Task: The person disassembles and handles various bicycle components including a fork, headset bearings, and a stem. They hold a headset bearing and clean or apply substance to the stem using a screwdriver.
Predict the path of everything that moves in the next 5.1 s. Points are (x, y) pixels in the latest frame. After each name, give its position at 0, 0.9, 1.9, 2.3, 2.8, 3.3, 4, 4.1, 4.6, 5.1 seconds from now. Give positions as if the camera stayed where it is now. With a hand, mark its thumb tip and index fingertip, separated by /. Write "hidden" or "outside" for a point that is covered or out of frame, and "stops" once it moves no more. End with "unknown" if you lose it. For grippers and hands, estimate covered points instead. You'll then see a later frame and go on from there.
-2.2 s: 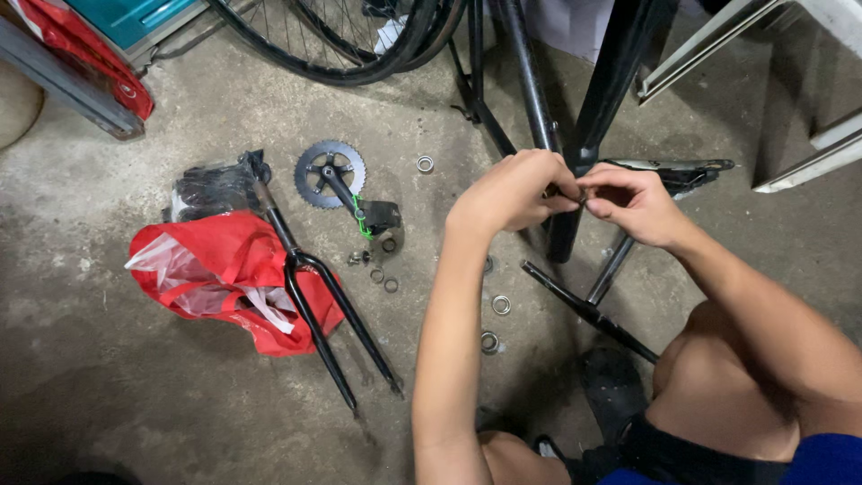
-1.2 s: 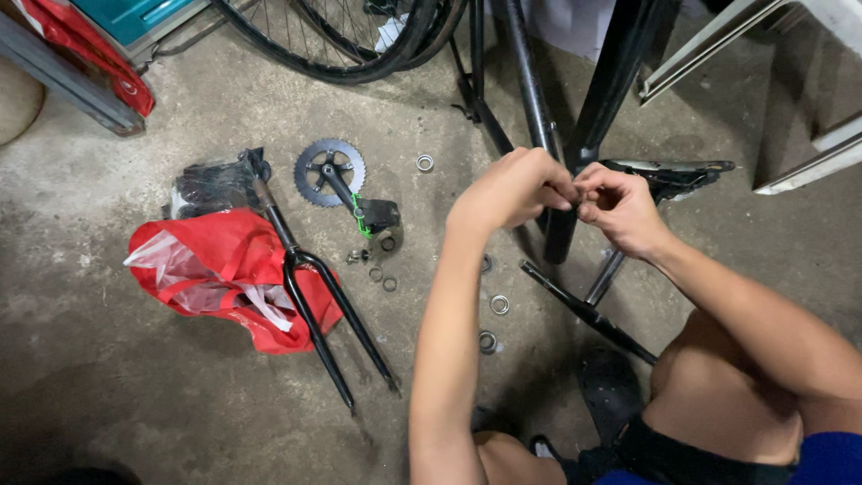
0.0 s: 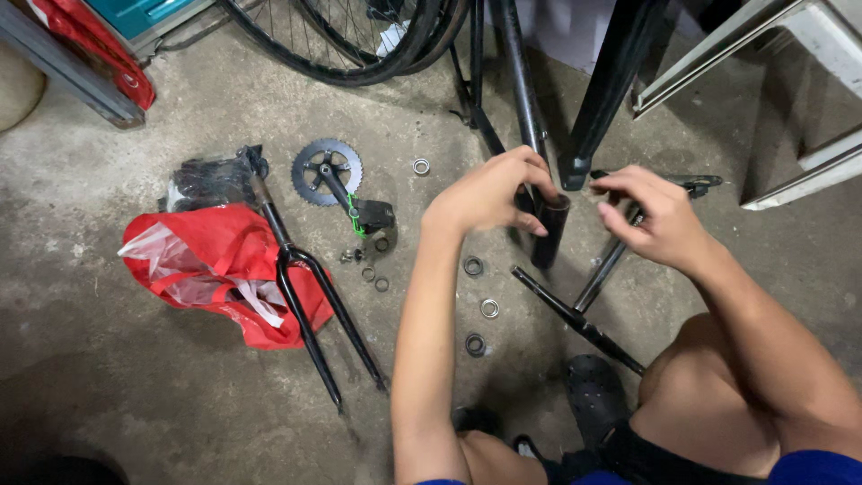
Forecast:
left hand: (537, 237)/(549, 197) (535, 127)/(537, 147) (520, 162)/(489, 174) (536, 159)/(520, 161) (542, 138)/(536, 119) (548, 132)/(540, 124) (438, 202)/(430, 206) (432, 265)/(422, 253) (380, 194)/(377, 192) (371, 275)/(360, 269)
right hand: (600, 208)/(597, 185) (593, 261)/(573, 233) (588, 278)/(569, 244) (590, 276)/(568, 242) (591, 279)/(571, 249) (584, 282)/(567, 253) (578, 252)/(567, 236) (572, 245)/(566, 226) (544, 152)/(544, 147) (560, 207)/(559, 205)

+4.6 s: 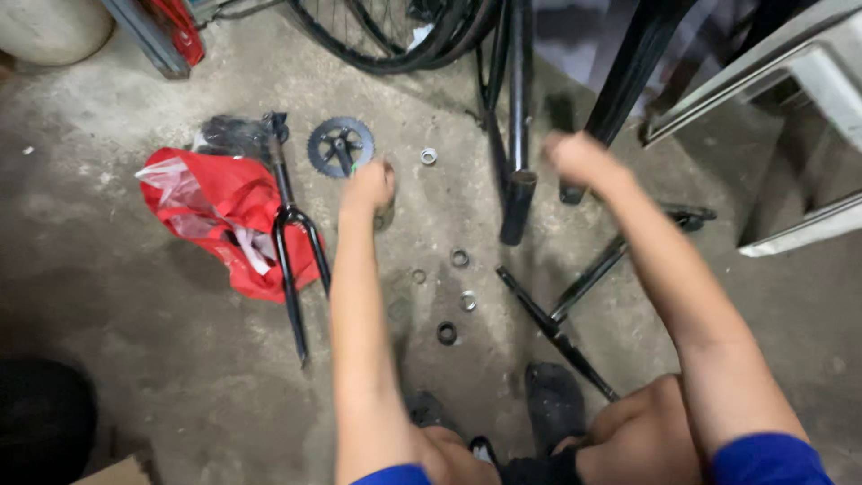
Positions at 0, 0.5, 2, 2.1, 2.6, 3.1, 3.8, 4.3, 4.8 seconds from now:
left hand: (389, 173)/(387, 172) (370, 248)/(363, 242) (352, 262)/(347, 252) (352, 264)/(348, 253) (351, 254)/(348, 249) (354, 259)/(348, 249) (355, 264)/(348, 250) (335, 266)/(333, 260) (357, 313)/(358, 311)
right hand: (550, 158)/(551, 155) (561, 215)/(561, 214) (547, 245)/(552, 237) (546, 244)/(551, 236) (542, 264)/(545, 255) (512, 294)/(506, 281) (491, 260)/(491, 251) (517, 258)/(506, 246) (523, 254)/(511, 243)

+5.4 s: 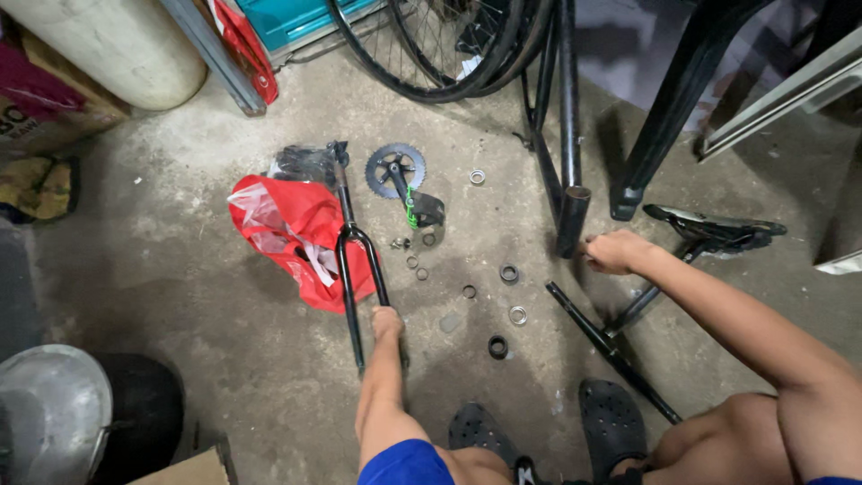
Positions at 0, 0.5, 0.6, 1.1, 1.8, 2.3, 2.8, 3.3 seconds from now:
black bicycle fork: (352, 232) (361, 226) (354, 223) (310, 96) outside (727, 4) (485, 165) (472, 207)
left hand: (393, 298)/(382, 301) (394, 283)/(389, 292) (395, 289)/(391, 295) (354, 248)/(340, 241) (497, 168)/(490, 133) (486, 101)/(487, 75) (419, 86)/(477, 118) (448, 122)/(453, 135)
right hand: (589, 264)/(596, 255) (591, 252)/(585, 239) (589, 247)/(586, 235) (660, 147)/(653, 151) (687, 6)/outside (709, 10)/outside (498, 171)/(486, 167) (523, 162)/(503, 160)

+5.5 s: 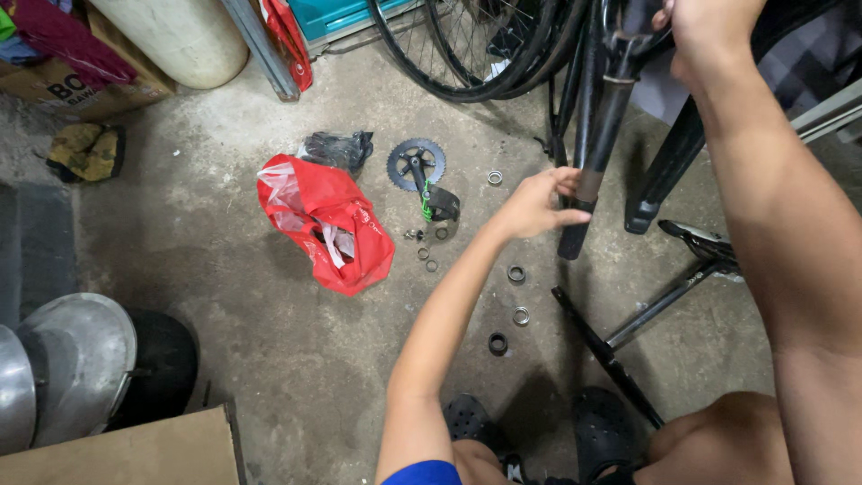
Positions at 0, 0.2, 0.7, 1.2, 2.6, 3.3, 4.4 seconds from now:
black bicycle fork: (625, 47) (611, 80) (598, 148) (587, 178) (580, 180) stops
left hand: (585, 221)/(583, 170) (588, 225)/(580, 179) (586, 223)/(574, 185) (585, 236)/(571, 190) (576, 231)/(562, 192) (573, 236)/(556, 190) (582, 264)/(562, 266)
right hand: outside outside (646, 60)/(657, 58) (631, 102)/(643, 100) (619, 132)/(624, 106) (627, 176)/(588, 173) (590, 197)/(581, 164)

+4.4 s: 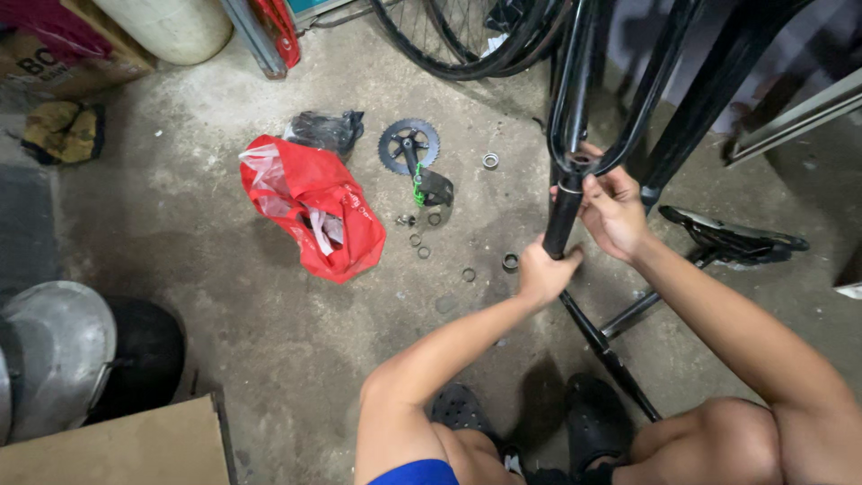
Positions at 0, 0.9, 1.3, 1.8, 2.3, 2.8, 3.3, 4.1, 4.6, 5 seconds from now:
left hand: (580, 251)/(559, 253) (584, 259)/(573, 256) (579, 241)/(563, 245) (578, 244)/(553, 240) (577, 247)/(559, 243) (580, 260)/(573, 259) (586, 243)/(576, 252) (586, 247)/(573, 259) (578, 250)/(574, 255) (522, 209)/(550, 225)
right hand: (590, 181)/(581, 147) (578, 183)/(572, 162) (583, 179)/(572, 172) (590, 175)/(568, 172) (588, 174)/(572, 168) (585, 182)/(567, 168) (570, 183)/(570, 166) (599, 188)/(585, 160) (556, 210)/(553, 185) (560, 196)/(559, 194)

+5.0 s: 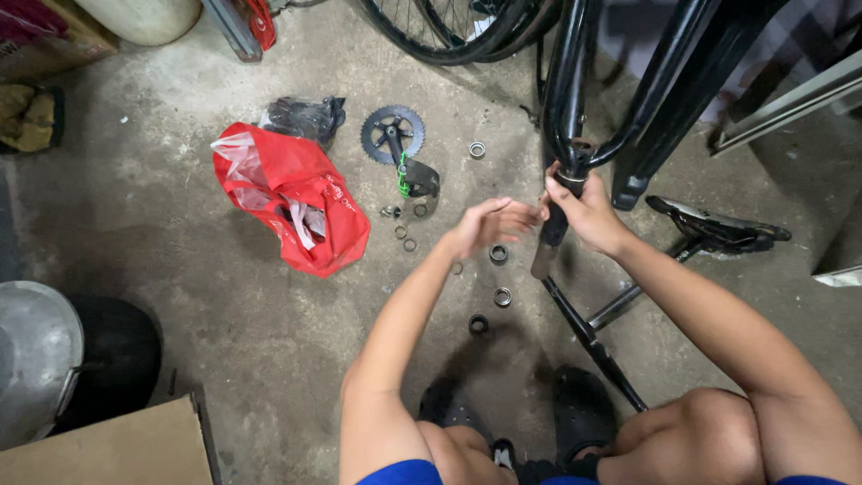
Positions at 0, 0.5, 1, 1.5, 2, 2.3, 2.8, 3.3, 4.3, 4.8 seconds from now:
black bicycle fork: (576, 158) (573, 157) (577, 158) (576, 160) (573, 160) (575, 159) (573, 160) (574, 158) (573, 151) (597, 64)
left hand: (510, 196)/(539, 212) (555, 261)/(557, 256) (523, 308)/(526, 308) (531, 285)/(546, 255) (580, 255)/(561, 259) (574, 247)/(564, 246) (570, 254)/(559, 255) (513, 235)/(535, 250) (523, 231)/(547, 251) (533, 216)/(548, 218)
right hand: (549, 182)/(548, 180) (545, 182)/(548, 179) (545, 182)/(548, 179) (544, 187)/(550, 182) (540, 189)/(546, 183) (541, 193)/(549, 183) (541, 194)/(552, 186) (540, 191)/(551, 184) (616, 112)/(611, 111) (661, 1)/(643, 14)

